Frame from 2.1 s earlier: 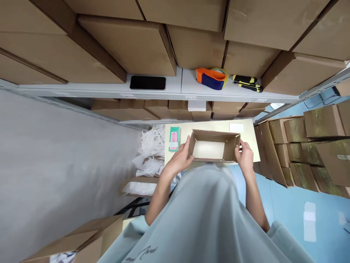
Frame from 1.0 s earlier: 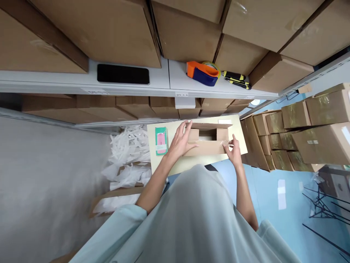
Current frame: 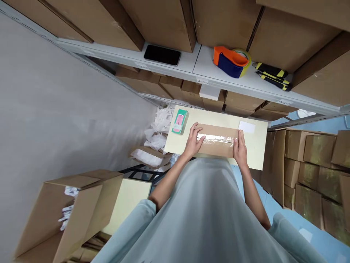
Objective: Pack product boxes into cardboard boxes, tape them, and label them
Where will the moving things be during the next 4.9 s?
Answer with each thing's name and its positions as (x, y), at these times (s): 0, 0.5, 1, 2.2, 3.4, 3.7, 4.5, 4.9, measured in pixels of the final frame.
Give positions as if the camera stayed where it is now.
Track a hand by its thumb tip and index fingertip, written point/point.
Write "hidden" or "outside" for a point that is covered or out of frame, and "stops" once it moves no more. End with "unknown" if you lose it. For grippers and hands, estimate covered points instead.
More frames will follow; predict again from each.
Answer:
orange and blue tape dispenser: (231, 62) (231, 62) (231, 62) (231, 62) (231, 62) (231, 62) (226, 61) (226, 80)
left hand: (204, 135)/(202, 129) (204, 135)/(202, 127) (202, 128)/(197, 120) (201, 135)/(197, 126) (201, 135)/(199, 126) (201, 136)/(200, 126) (221, 87)/(225, 74) (215, 118)/(215, 109)
right hand: (235, 139)/(238, 128) (235, 140)/(237, 130) (232, 133)/(235, 124) (230, 141)/(234, 133) (227, 139)/(229, 129) (228, 140)/(229, 130) (231, 73)/(234, 65) (225, 95)/(226, 89)

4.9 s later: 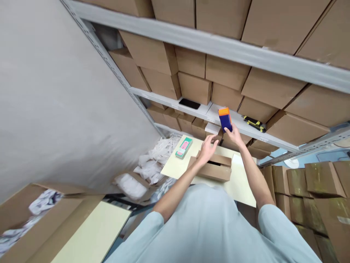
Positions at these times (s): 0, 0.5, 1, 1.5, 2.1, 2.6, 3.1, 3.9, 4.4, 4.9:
small brown cardboard shipping box: (214, 167) (214, 167) (214, 167) (214, 167) (214, 167) (214, 167) (208, 164) (216, 164) (217, 165) (219, 165)
orange and blue tape dispenser: (225, 120) (221, 150) (214, 161) (215, 166) (220, 163) (214, 160) (213, 159) (252, 167) (254, 172) (248, 172)
left hand: (217, 139)/(218, 134) (213, 162)/(214, 158) (211, 149)/(210, 148) (210, 157)/(209, 158) (194, 152)/(192, 155) (194, 157)/(194, 159) (203, 160)/(194, 153) (211, 179)/(208, 155) stops
right hand: (225, 128)/(225, 125) (215, 158)/(212, 153) (211, 174)/(211, 165) (213, 178)/(213, 174) (221, 168)/(226, 171) (215, 163)/(223, 167) (213, 163)/(221, 166) (252, 170)/(257, 172) (253, 166)/(260, 168) (245, 177)/(252, 178)

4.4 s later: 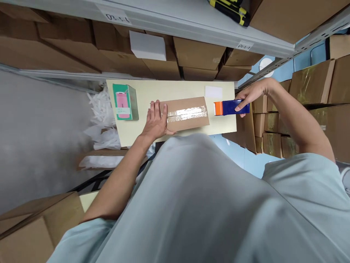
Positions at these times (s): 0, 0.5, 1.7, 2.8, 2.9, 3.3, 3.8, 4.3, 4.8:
small brown cardboard shipping box: (183, 115) (185, 115) (177, 119) (181, 115) (181, 115) (170, 104) (173, 113) (167, 107) (166, 111)
orange and blue tape dispenser: (231, 107) (225, 109) outside outside stops
left hand: (183, 133)/(166, 104) (183, 132)/(165, 105) (194, 64)/(164, 3) (163, 115)/(163, 114) (161, 115)/(163, 115) (144, 125)/(145, 118) (147, 118)/(148, 113) (149, 120)/(147, 116) (159, 116)/(157, 106)
right hand: (231, 101)/(238, 101) (222, 117)/(229, 114) outside unknown

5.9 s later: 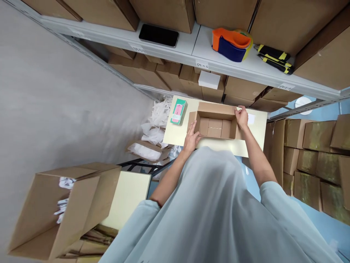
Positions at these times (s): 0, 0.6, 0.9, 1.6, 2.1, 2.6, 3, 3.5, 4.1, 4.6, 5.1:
small brown cardboard shipping box: (216, 125) (216, 126) (211, 128) (112, 202) (90, 232) (69, 240) (70, 242) (78, 238) (76, 242) (71, 245) (75, 241)
crumpled white paper wad: hidden hidden hidden hidden hidden hidden (9, 237) outside outside stops
crumpled white paper wad: hidden hidden hidden hidden hidden hidden hidden hidden hidden (53, 225) (58, 237)
left hand: (200, 136)/(202, 136) (201, 135)/(202, 137) (196, 142)/(197, 143) (130, 217)/(130, 218) (110, 237)/(105, 237) (54, 242)/(58, 236) (55, 242)/(61, 235) (59, 238)/(60, 233) (56, 241)/(61, 235) (53, 242)/(59, 235) (56, 240)/(60, 235)
right hand: (236, 107)/(237, 107) (233, 107)/(233, 115) (225, 116)/(228, 111) (115, 169)/(127, 165) (80, 197)/(94, 189) (51, 217)/(53, 212) (55, 214)/(62, 209) (67, 225)/(71, 221) (26, 247)/(30, 240) (49, 224)/(55, 221) (59, 235)/(58, 234)

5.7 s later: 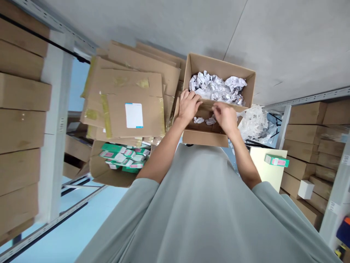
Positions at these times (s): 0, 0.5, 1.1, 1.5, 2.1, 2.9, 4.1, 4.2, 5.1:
small brown cardboard shipping box: (206, 123) (206, 125) (239, 160) (264, 193) (272, 193) (273, 192) (273, 192) (273, 192) (278, 200)
green and pink product box: (277, 161) (277, 161) (277, 161) (277, 161) (277, 161) (284, 163) (271, 188) (272, 191) (200, 114)
left hand: (201, 102)/(202, 99) (181, 123)/(176, 115) (224, 150)/(221, 147) unknown
right hand: (214, 109)/(212, 106) (227, 131)/(230, 130) (257, 180)/(256, 181) (278, 222)/(273, 221) (281, 219)/(276, 218) (294, 233)/(283, 229) (277, 194)/(272, 190) (278, 199)/(275, 194) (280, 223)/(276, 223)

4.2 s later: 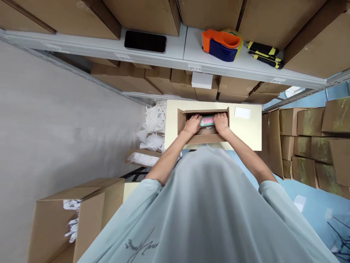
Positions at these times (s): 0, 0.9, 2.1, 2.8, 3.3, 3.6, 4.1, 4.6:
small brown cardboard shipping box: (206, 126) (203, 133) (99, 257) (108, 245) (112, 245) (112, 239) stops
green and pink product box: (207, 121) (97, 252) stops
crumpled white paper wad: (69, 203) (69, 203) (69, 203) (55, 207) (97, 258) (100, 234) (101, 237) (101, 237)
left hand: (199, 127)/(203, 118) (175, 137)/(175, 138) outside outside outside outside/(76, 262) outside/(78, 262) outside/(80, 260)
right hand: (213, 119)/(211, 118) (228, 134)/(228, 137) (92, 238)/(106, 226) (39, 217)/(53, 210) (87, 261)/(93, 258) (89, 236)/(98, 230) (53, 249)/(57, 244) (71, 223)/(72, 218)

